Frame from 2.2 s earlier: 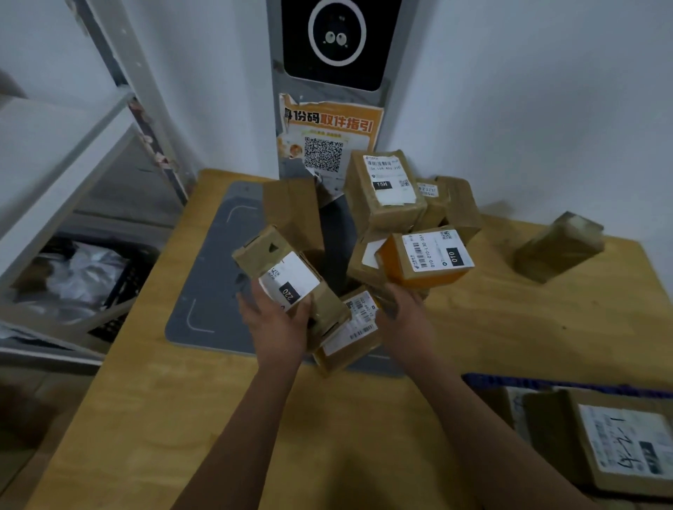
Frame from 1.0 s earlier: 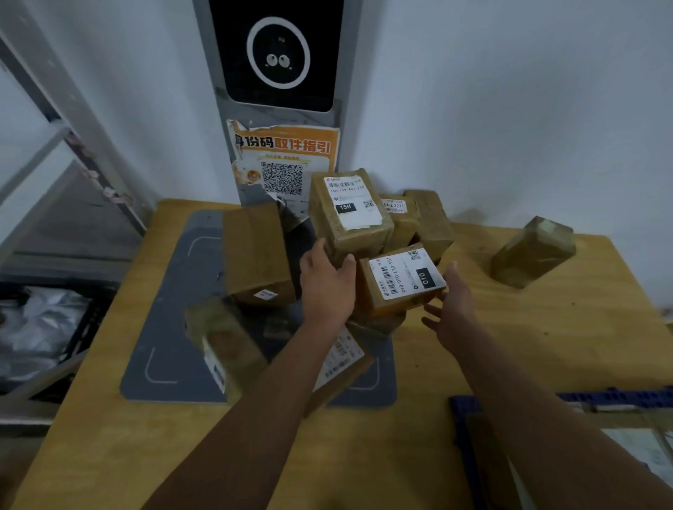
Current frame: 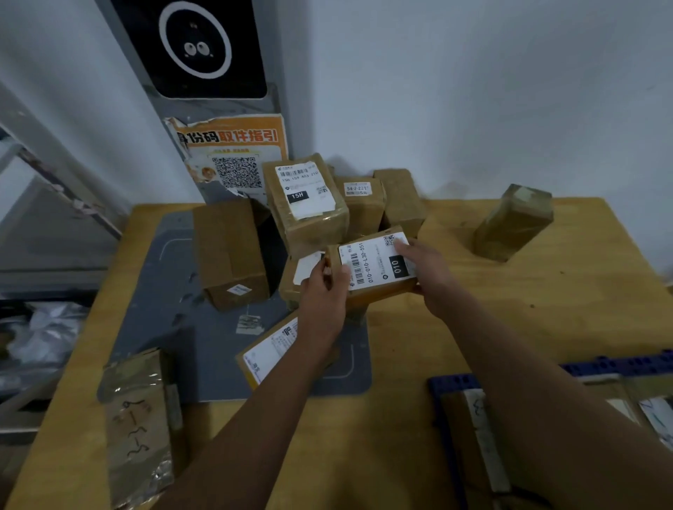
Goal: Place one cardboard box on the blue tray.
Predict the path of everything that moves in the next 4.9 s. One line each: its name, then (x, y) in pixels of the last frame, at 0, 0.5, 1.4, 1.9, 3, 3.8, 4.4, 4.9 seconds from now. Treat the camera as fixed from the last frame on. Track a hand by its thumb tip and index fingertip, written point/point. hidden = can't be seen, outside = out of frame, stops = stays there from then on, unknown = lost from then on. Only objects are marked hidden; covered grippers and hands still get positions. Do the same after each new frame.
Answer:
small orange-taped cardboard box labelled 010: (373, 267) (389, 303) outside outside outside outside stops
cardboard box with large white label and yellow tape: (279, 352) (279, 352) (279, 352) (279, 352) (279, 352) (279, 352) (279, 352) (291, 359)
left hand: (344, 263)/(339, 257) (309, 331)/(307, 318) outside outside outside outside (596, 438)/(567, 386) (278, 412)/(255, 387)
right hand: (395, 244)/(388, 247) (420, 286)/(414, 283) outside outside outside outside outside (376, 416)/(364, 367)

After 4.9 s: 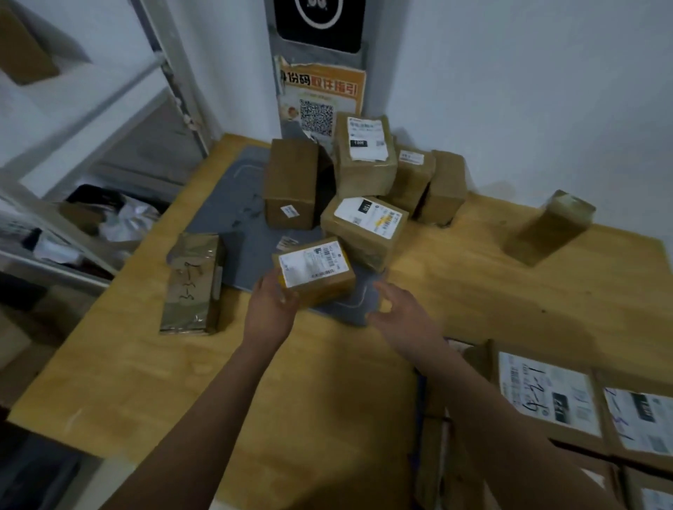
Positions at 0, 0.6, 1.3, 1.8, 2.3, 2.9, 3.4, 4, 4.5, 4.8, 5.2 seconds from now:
cardboard box with large white label and yellow tape: (314, 272) (320, 275) (343, 271) (460, 276) outside outside outside outside outside outside outside
left hand: (296, 290)/(284, 269) (294, 266)/(281, 252) (313, 249)/(297, 235) (442, 248)/(430, 230) outside outside outside outside outside outside outside
right hand: (369, 308)/(372, 277) (319, 268)/(334, 256) (366, 257)/(372, 247) (530, 273)/(547, 262) outside outside outside outside outside outside outside

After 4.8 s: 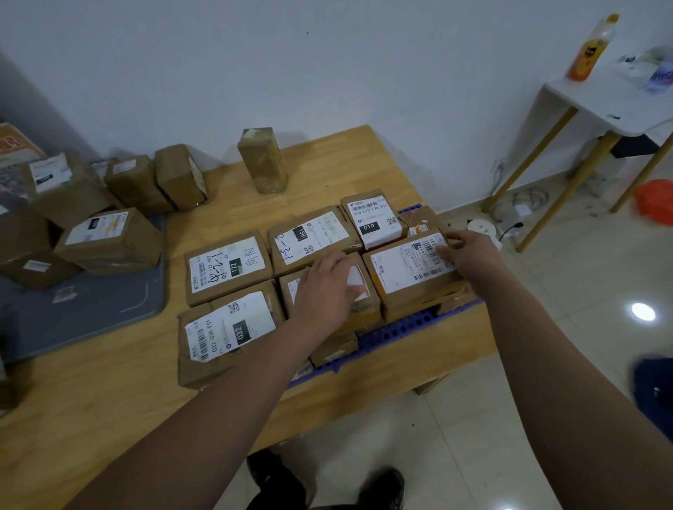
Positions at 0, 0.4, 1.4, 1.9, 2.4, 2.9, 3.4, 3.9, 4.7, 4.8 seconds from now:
cardboard box with large white label and yellow tape: (416, 270) (409, 267) (413, 268) (413, 268) (408, 264) (409, 264) (407, 265) (401, 267) (426, 263) (426, 263)
left hand: (361, 280)/(354, 253) (359, 307)/(345, 265) (343, 301)/(333, 269) (270, 300)/(260, 278) (271, 303)/(254, 279) (274, 302)/(255, 278) (296, 294)/(277, 261) (310, 300)/(289, 266) (148, 304)/(121, 277) (115, 305)/(88, 281)
right hand: (436, 245)/(442, 234) (429, 243)/(433, 234) (418, 243)/(427, 238) (419, 245)/(424, 239) (414, 241)/(418, 244) (421, 240)/(424, 242) (408, 242)/(410, 233) (400, 250)/(424, 224) (207, 263)/(213, 223) (172, 265)/(179, 226)

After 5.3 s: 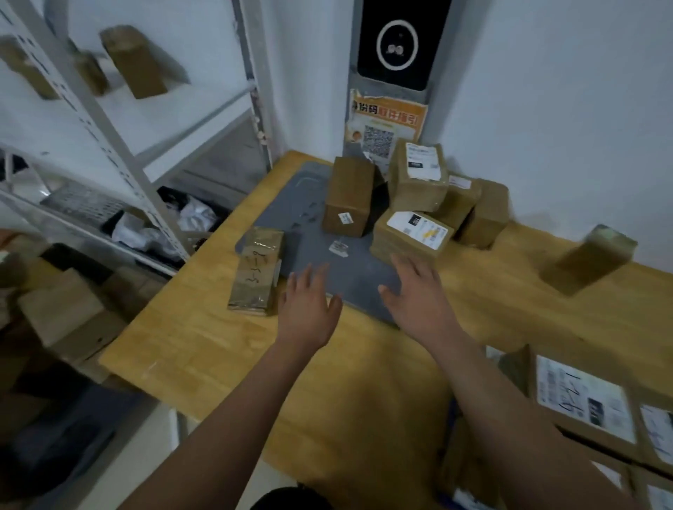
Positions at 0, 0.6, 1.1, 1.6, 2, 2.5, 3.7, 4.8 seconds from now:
long flat cardboard box labelled 220: (258, 270) (261, 257) (299, 265) (345, 262) (462, 251) outside outside outside
left hand: (337, 292)/(321, 262) (279, 289)/(253, 266) (283, 278)/(282, 256) (333, 272)/(329, 256) (449, 248)/(451, 237) outside outside outside
right hand: (381, 284)/(395, 251) (283, 292)/(294, 275) (304, 258)/(304, 256) (345, 266)/(354, 257) (490, 242)/(498, 237) outside outside outside

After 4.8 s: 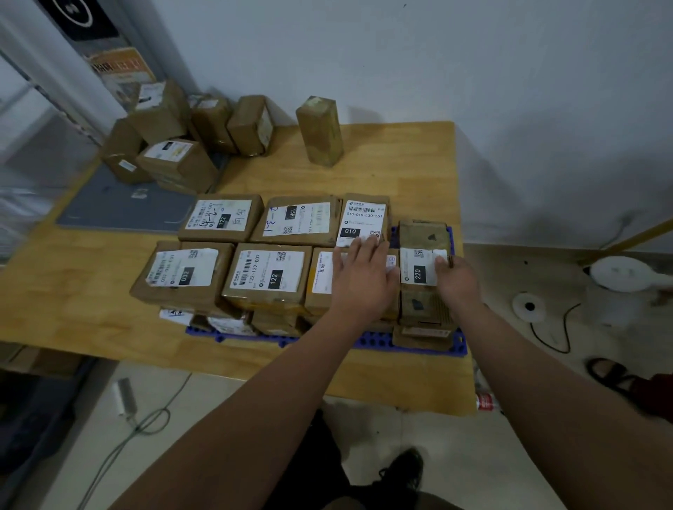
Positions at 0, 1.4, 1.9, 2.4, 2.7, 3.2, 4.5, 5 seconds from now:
cardboard box with orange-marked label 150: (178, 165) (178, 165) (178, 165) (178, 165) (178, 165) (178, 165) (167, 177) (154, 142)
left hand: (393, 262)/(382, 237) (279, 225)/(267, 201) (173, 188)/(169, 168) (131, 204)/(126, 190) (113, 204)/(108, 192) (107, 178)/(110, 167) (125, 155)/(132, 158) (99, 123)/(108, 124)
right hand: (440, 254)/(434, 262) (317, 208)/(331, 179) (215, 174)/(235, 148) (167, 177)/(185, 155) (137, 177)/(156, 156) (136, 167)/(151, 147) (161, 160)/(174, 165) (164, 119)/(163, 121)

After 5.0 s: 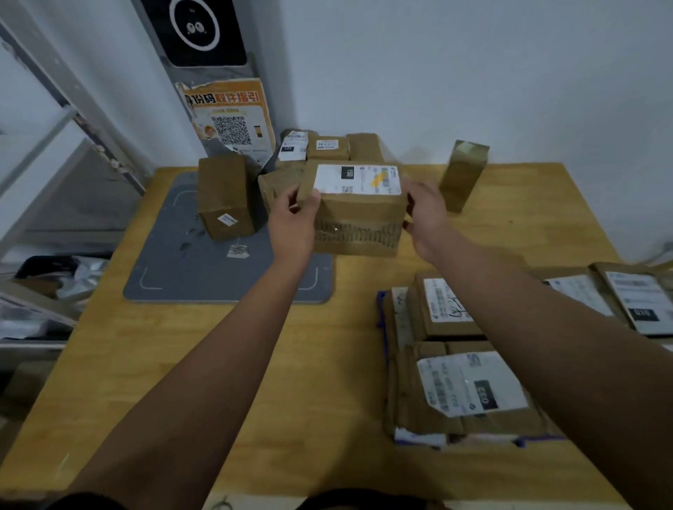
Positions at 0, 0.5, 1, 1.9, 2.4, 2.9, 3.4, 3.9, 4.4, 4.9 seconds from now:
cardboard box with orange-marked label 150: (355, 206) (462, 229) (468, 269) (461, 273) (474, 264) (463, 269) (461, 268) (469, 270) stops
left hand: (315, 188)/(302, 185) (420, 210)/(413, 199) (436, 258)/(428, 245) (441, 261)/(436, 248) (442, 295)/(445, 237) (455, 266)/(435, 243) (447, 262)/(427, 242) (423, 233)/(413, 212) (287, 217)/(283, 203) (197, 219)/(194, 211)
right hand: (402, 182)/(399, 185) (542, 202)/(527, 189) (557, 249)/(549, 227) (545, 248)/(539, 230) (558, 248)/(565, 228) (537, 266)/(540, 232) (553, 256)/(544, 238) (542, 235)/(557, 183) (346, 189)/(347, 139) (237, 215)/(243, 188)

